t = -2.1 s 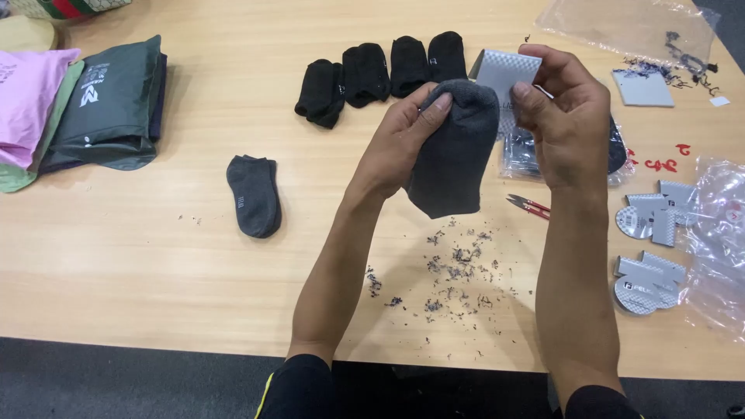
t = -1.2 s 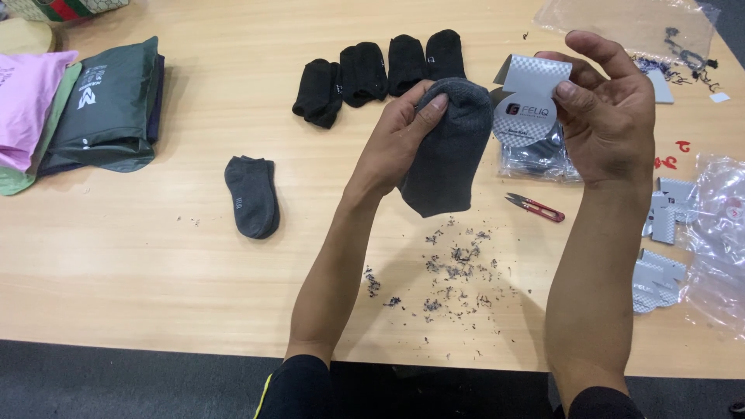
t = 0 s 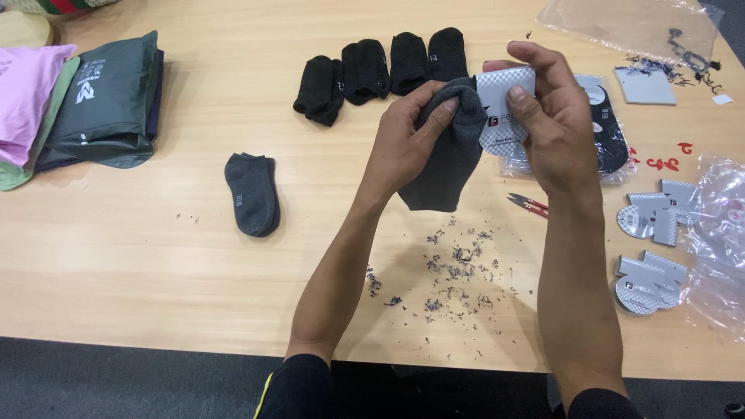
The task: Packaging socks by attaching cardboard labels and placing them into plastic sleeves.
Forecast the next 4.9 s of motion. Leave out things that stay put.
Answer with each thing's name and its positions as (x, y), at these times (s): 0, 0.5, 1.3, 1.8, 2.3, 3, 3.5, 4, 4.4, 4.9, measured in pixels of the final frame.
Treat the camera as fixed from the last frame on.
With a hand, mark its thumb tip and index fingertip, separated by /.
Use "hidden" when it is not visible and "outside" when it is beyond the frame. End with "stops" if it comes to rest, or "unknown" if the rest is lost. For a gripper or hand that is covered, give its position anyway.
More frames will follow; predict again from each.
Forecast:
dark gray pair of socks: (448, 151) (449, 145) (452, 156) (449, 149) (446, 152) (445, 151) (448, 153) (454, 158) (454, 161) (458, 165)
silver cardboard label: (504, 107) (511, 93) (491, 93) (483, 97) (468, 105) (465, 104) (465, 107) (469, 115) stops
left hand: (454, 101)/(465, 99) (443, 95)/(451, 93) (460, 108)/(469, 105) (460, 110)/(469, 88) (445, 100)/(456, 88) (435, 87)/(444, 74) (440, 88)/(443, 78) (443, 90)/(448, 82) (439, 90)/(445, 82) (442, 91)/(446, 88)
right hand: (511, 86)/(513, 50) (535, 71)/(537, 46) (501, 82)/(518, 48) (489, 95)/(515, 43) (453, 115)/(485, 56) (453, 118)/(476, 64) (455, 126)/(466, 74) (461, 143)/(466, 84) (470, 116)/(467, 85) (461, 119)/(471, 81)

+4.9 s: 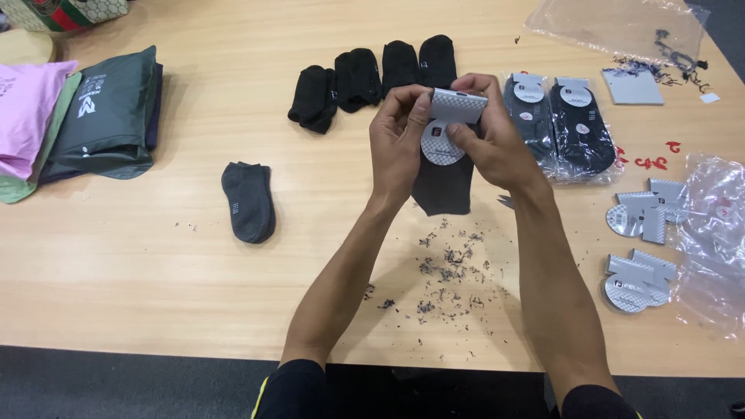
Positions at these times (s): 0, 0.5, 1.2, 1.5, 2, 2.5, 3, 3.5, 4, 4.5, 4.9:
dark gray pair of socks: (445, 170) (451, 162) (446, 167) (447, 174) (434, 248) (412, 338) (448, 348) (388, 321) (372, 345) (371, 316) (353, 226)
silver cardboard label: (451, 122) (453, 111) (451, 115) (443, 120) (437, 186) (406, 280) (445, 285) (364, 275) (347, 300) (353, 270) (320, 174)
left hand: (426, 99)/(430, 96) (433, 106)/(439, 112) (421, 104)/(431, 83) (420, 109)/(426, 115) (431, 172)/(425, 177) (412, 268)/(423, 279) (443, 283)/(450, 303) (356, 282)/(369, 275) (340, 311)/(349, 289) (343, 280)/(361, 261) (308, 190)/(330, 176)
right hand: (446, 125)/(454, 89) (455, 109)/(456, 91) (456, 104)/(451, 97) (454, 112)/(441, 107) (454, 184)/(436, 180) (409, 302)/(419, 256) (425, 329)/(460, 273) (710, 200)/(708, 199) (714, 191)/(713, 224) (735, 188)/(743, 184) (478, 253)/(481, 251)

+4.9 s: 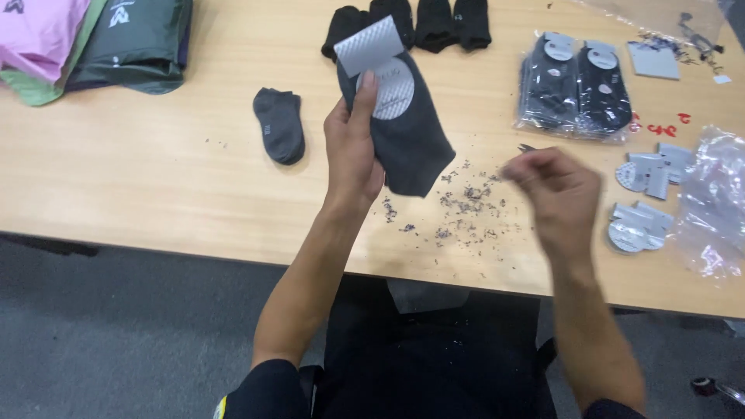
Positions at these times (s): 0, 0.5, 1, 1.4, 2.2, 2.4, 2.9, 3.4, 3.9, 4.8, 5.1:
dark gray pair of socks: (402, 125) (408, 124) (435, 134) (475, 151) (691, 262) outside outside outside (665, 200) (515, 208) (483, 180)
silver cardboard label: (380, 68) (396, 63) (427, 71) (477, 94) outside outside outside outside (714, 152) (514, 152) (484, 128)
clear plastic sleeve: hidden hidden hidden hidden outside outside (729, 202) outside (643, 112) (459, 186) (438, 172)
left hand: (371, 77)/(385, 76) (385, 68)/(400, 70) (422, 69)/(430, 84) (470, 91)/(473, 107) (740, 228)/(726, 224) outside (685, 215)/(692, 211) (718, 163)/(706, 157) (611, 137)/(618, 113) (448, 236)/(454, 236) (373, 209)/(368, 208)
right hand: (509, 166)/(512, 164) (416, 143)/(422, 142) (432, 162)/(436, 155) (466, 173)/(470, 170) (738, 243)/(711, 247) outside outside outside (704, 172)/(682, 153) (514, 168)/(485, 164) (483, 142)/(463, 149)

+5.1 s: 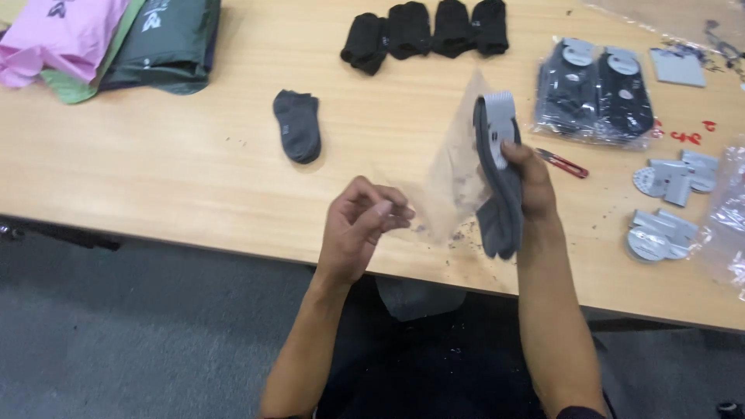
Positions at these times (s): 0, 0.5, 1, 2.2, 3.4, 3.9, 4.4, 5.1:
dark gray pair of socks: (498, 180) (463, 141) (430, 198) (455, 171) (431, 181) (421, 181) (412, 164) (405, 165)
silver cardboard label: (501, 128) (437, 104) (402, 164) (426, 140) (415, 144) (401, 141) (398, 125) (387, 125)
small round sticker: hidden hidden hidden (474, 170) (444, 178) (424, 176) (430, 170) (413, 174)
clear plastic sleeve: (454, 169) (385, 149) (375, 150) (360, 123) (370, 117) (367, 118) (378, 99) (371, 107)
left hand: (388, 205)/(383, 204) (360, 185)/(351, 192) (377, 198)/(346, 192) (394, 155)/(397, 163) (409, 152)/(405, 139) (411, 155)/(403, 143) (372, 139)/(339, 121) (395, 131)/(392, 132)
right hand: (499, 143)/(479, 149) (438, 108)/(437, 118) (409, 170)/(412, 183) (436, 144)/(438, 155) (418, 148)/(418, 153) (408, 151)/(411, 152) (402, 136)/(399, 129) (399, 145)/(401, 149)

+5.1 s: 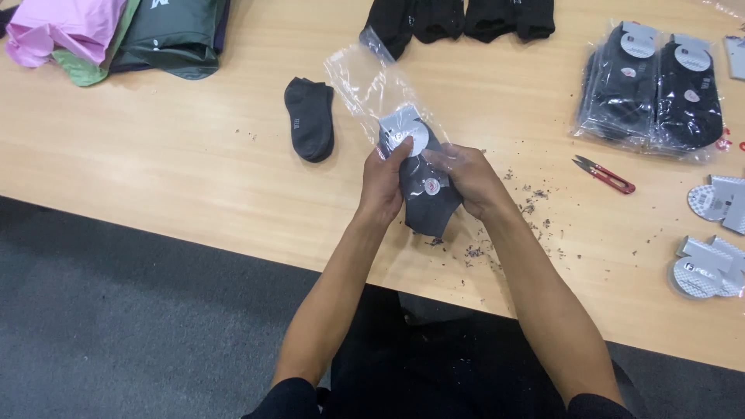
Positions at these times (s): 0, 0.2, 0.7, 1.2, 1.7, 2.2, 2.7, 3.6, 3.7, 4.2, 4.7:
dark gray pair of socks: (421, 175) (425, 171) (416, 157) (410, 148) (419, 152) (413, 135) (421, 135) (406, 159) (407, 157) (403, 159) (400, 154)
silver cardboard label: (404, 129) (408, 128) (392, 118) (379, 127) (387, 130) (374, 110) (380, 124) (386, 130) (384, 132) (376, 130) (378, 125)
small round sticker: (431, 185) (438, 180) (428, 163) (418, 146) (427, 150) (429, 140) (428, 139) (434, 167) (433, 169) (425, 175) hidden
clear plastic sleeve: (387, 111) (395, 110) (384, 122) (386, 136) (403, 142) (396, 118) (403, 129) (398, 147) (397, 149) (394, 151) (396, 156)
left hand: (412, 137)/(409, 136) (424, 147)/(417, 139) (420, 150)/(407, 136) (429, 149)/(418, 135) (406, 137)/(420, 139) (421, 134)/(411, 119) (401, 125)/(411, 116) (420, 161)/(425, 158) (430, 175)/(431, 156) (428, 185)/(409, 155) (405, 170)/(409, 172)
right hand: (417, 154)/(419, 157) (422, 149)/(432, 146) (426, 156)/(437, 134) (428, 148)/(461, 127) (434, 157)/(437, 142) (436, 140)/(440, 134) (434, 137)/(437, 131) (434, 172)/(434, 149) (439, 172)/(445, 138) (417, 178)/(422, 174) (415, 172)/(429, 181)

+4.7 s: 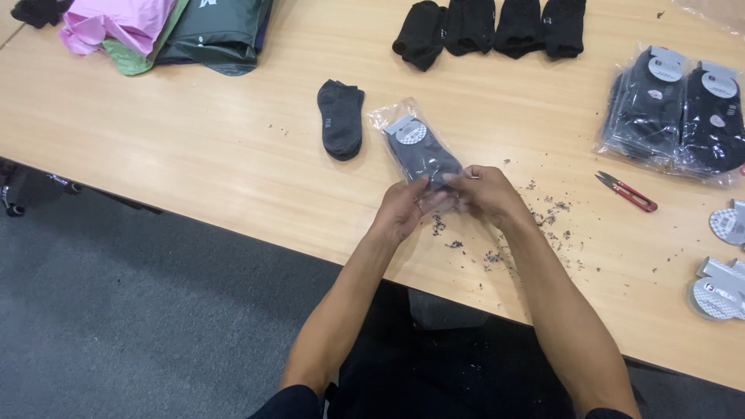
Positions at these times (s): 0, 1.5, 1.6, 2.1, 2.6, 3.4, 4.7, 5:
dark gray pair of socks: (425, 158) (468, 119) (466, 120) (467, 116) (459, 109) (421, 116) (445, 237) (441, 250)
silver cardboard label: (406, 129) (428, 136) (429, 140) (424, 144) (410, 104) (392, 95) (467, 193) (468, 203)
clear plastic sleeve: (421, 159) (486, 113) (479, 111) (492, 95) (471, 109) (435, 130) (425, 268) (416, 289)
left hand: (429, 174)/(432, 176) (428, 158)/(450, 154) (429, 161)/(459, 158) (444, 159)/(452, 148) (401, 136)/(419, 135) (381, 107)/(374, 108) (441, 218)/(449, 219) (446, 226)/(457, 223)
right hand: (439, 176)/(452, 185) (521, 83)/(508, 72) (519, 68)/(506, 73) (556, 35)/(552, 11) (560, 111)/(566, 91) (481, 151)/(504, 120) (665, 174)/(650, 173) outside

